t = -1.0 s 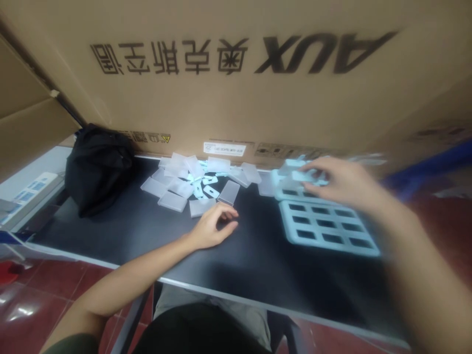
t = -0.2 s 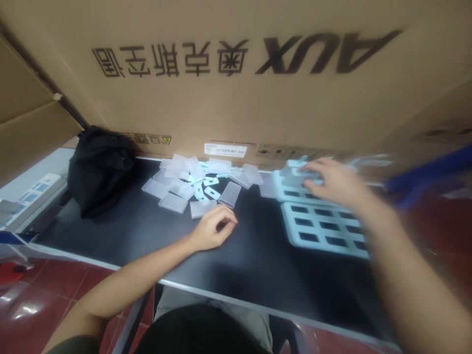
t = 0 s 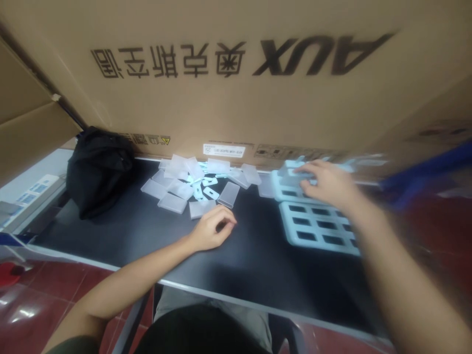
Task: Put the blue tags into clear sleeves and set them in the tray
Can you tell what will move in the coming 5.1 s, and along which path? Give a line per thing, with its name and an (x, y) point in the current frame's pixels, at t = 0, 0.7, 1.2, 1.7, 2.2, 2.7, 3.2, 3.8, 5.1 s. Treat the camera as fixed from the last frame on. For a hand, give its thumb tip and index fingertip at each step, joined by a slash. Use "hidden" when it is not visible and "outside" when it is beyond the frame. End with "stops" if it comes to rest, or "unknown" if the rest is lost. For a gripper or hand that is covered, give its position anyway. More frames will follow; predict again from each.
clear plastic sleeve: (266, 185) (264, 185) (262, 196) (264, 195) (273, 190) (255, 200) (250, 202) (231, 206) (209, 229)
blue slotted cap: (211, 193) (211, 193) (211, 193) (211, 193) (217, 191) (232, 184) (230, 188) (223, 196) (221, 229)
left hand: (232, 225)/(235, 225) (222, 207)/(224, 203) (205, 191)/(211, 191) (208, 192)/(209, 194) (211, 192)/(220, 190) (238, 192)/(232, 189) (232, 193)/(234, 187) (219, 209)/(224, 197) (215, 238)/(215, 217)
right hand: (305, 179)/(295, 172) (263, 192)/(266, 192) (257, 201)/(262, 201) (260, 203)/(263, 203) (275, 199)/(279, 192) (263, 216)/(265, 210) (259, 217)/(259, 211) (244, 211)/(242, 203) (240, 183)/(237, 173)

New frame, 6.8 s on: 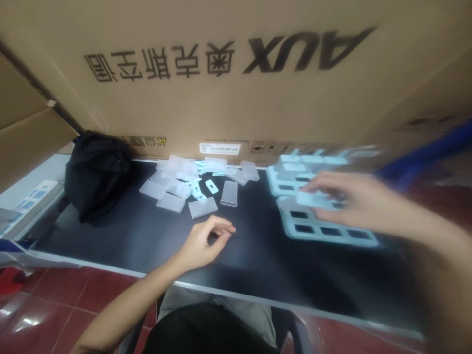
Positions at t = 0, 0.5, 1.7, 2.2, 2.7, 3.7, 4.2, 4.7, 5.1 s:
clear plastic sleeve: (308, 199) (330, 173) (329, 175) (326, 176) (314, 175) (309, 175) stops
blue slotted cap: (323, 202) (347, 169) (341, 170) (338, 170) (322, 170) (314, 170) stops
blue handle stick: (336, 202) (359, 167) (352, 165) (349, 165) (331, 167) hidden hidden hidden hidden
clear plastic sleeve: (203, 207) (203, 207) (203, 207) (202, 207) (207, 211) (192, 236) (191, 236) (200, 238) (196, 252)
blue slotted cap: (212, 186) (212, 186) (212, 186) (212, 186) (212, 186) (204, 198) (212, 205) (214, 234) (208, 250)
left hand: (228, 235)/(231, 227) (214, 247)/(227, 248) (215, 249)/(227, 253) (205, 226)/(210, 217) (201, 222)/(206, 215) (201, 248)/(198, 223) (200, 248)/(197, 220) (210, 250)/(208, 218) (214, 280)/(210, 226)
right hand: (309, 206)/(304, 195) (342, 175)/(342, 168) (344, 172)/(347, 164) (339, 172)/(344, 166) (306, 172)/(307, 165) (201, 203)/(201, 194) (218, 210)/(215, 209) (210, 235)/(217, 239) (201, 251)/(213, 257)

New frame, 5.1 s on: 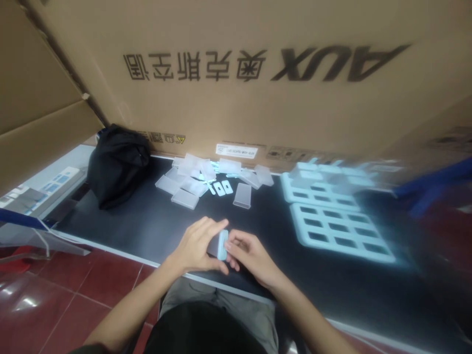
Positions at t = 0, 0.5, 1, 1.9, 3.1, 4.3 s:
clear plastic sleeve: (214, 245) (208, 247) (201, 242) (220, 243) (345, 188) (339, 185)
blue slotted cap: (223, 245) (216, 247) (210, 243) (229, 243) (367, 189) (343, 179)
blue handle stick: hidden hidden (209, 184) (251, 244) (384, 189) hidden
left hand: (231, 273)/(228, 222) (219, 260)/(226, 233) (211, 255)/(221, 230) (242, 266)/(230, 225) (245, 251)/(248, 237) (242, 250)/(245, 243)
right hand: (220, 244)/(228, 252) (218, 204)/(219, 208) (214, 192)/(213, 187) (245, 243)/(245, 248) (361, 189)/(365, 183) (335, 181)/(336, 173)

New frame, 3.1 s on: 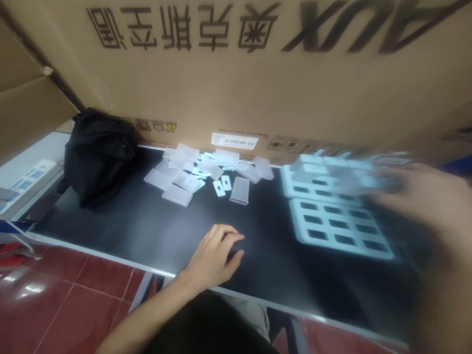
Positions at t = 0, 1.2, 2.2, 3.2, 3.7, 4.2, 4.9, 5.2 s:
clear plastic sleeve: (347, 182) (342, 180) (358, 178) stops
blue slotted cap: (371, 183) (347, 173) (365, 173) stops
clear plastic sleeve: (263, 169) (263, 169) (273, 166) (256, 205) (244, 204) (244, 210) (223, 221) (224, 225)
blue slotted cap: (219, 188) (219, 188) (220, 203) (239, 204) (232, 197) (238, 196) (239, 223) (240, 225)
left hand: (240, 253)/(243, 238) (237, 252)/(240, 244) (222, 212)/(222, 210) (232, 208)/(221, 188) (226, 197)/(221, 194) (232, 211)/(228, 187) (235, 232)/(232, 216) (236, 235)/(234, 219)
right hand: (364, 183)/(367, 177) (338, 174)/(339, 166) (278, 167)/(280, 163) (262, 206)/(261, 204) (246, 207)/(251, 207) (237, 210)/(255, 219) (207, 174)/(199, 174) (200, 172)/(194, 172)

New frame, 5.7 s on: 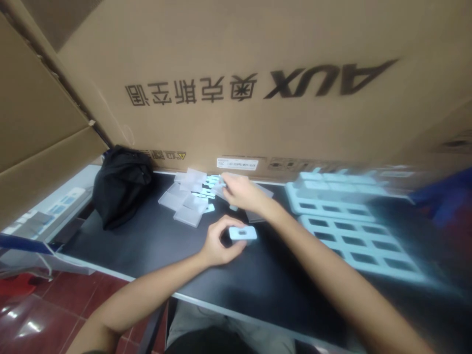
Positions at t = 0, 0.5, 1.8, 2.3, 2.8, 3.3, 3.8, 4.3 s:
clear plastic sleeve: (232, 235) (234, 229) (367, 215) (366, 213) stops
blue slotted cap: (243, 233) (244, 227) (388, 205) (386, 206) (384, 207) (380, 203) stops
blue handle stick: (220, 181) (260, 217) (405, 202) hidden hidden hidden hidden hidden
clear plastic sleeve: (262, 191) (262, 191) (262, 191) (262, 191) (262, 191) (257, 192) (263, 191) (245, 184)
blue slotted cap: (235, 203) (235, 203) (235, 203) (235, 203) (235, 203) (239, 216) stops
left hand: (244, 243)/(243, 228) (243, 239)/(235, 220) (251, 255)/(255, 247) (252, 259)/(258, 253) (240, 240)/(247, 221) (239, 232)/(237, 226) stops
right hand: (226, 188)/(223, 186) (253, 224)/(248, 226) (373, 204)/(382, 201) unknown

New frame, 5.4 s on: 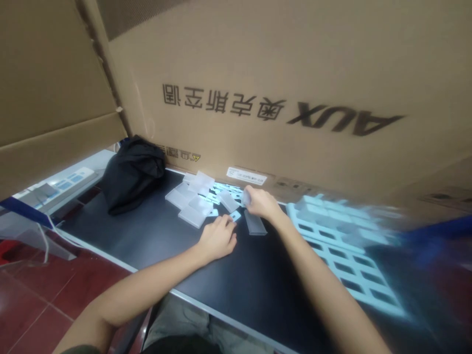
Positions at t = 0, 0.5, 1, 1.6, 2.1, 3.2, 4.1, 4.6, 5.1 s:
clear plastic sleeve: (246, 198) (266, 231) (269, 238) (256, 234) (256, 238) (251, 252) (253, 239) stops
blue slotted cap: (235, 216) (244, 221) (248, 229) (249, 231) (250, 236) (272, 262) (261, 235) stops
blue handle stick: hidden hidden hidden hidden hidden (246, 194) (276, 206) (288, 228) (267, 229)
left hand: (235, 235)/(237, 227) (240, 229)/(242, 229) (247, 233)/(239, 226) (248, 233)/(243, 233) (249, 238)/(247, 237) (259, 274)/(245, 250) (260, 253)/(257, 241) (258, 255)/(260, 242) (257, 250)/(259, 235)
right hand: (251, 203)/(246, 195) (247, 231)/(252, 228) (248, 242)/(251, 229) (240, 236)/(246, 216) (242, 237)/(246, 228) (251, 201)/(244, 195) (281, 201)/(278, 203) (292, 227)/(287, 226) (252, 243)/(256, 226)

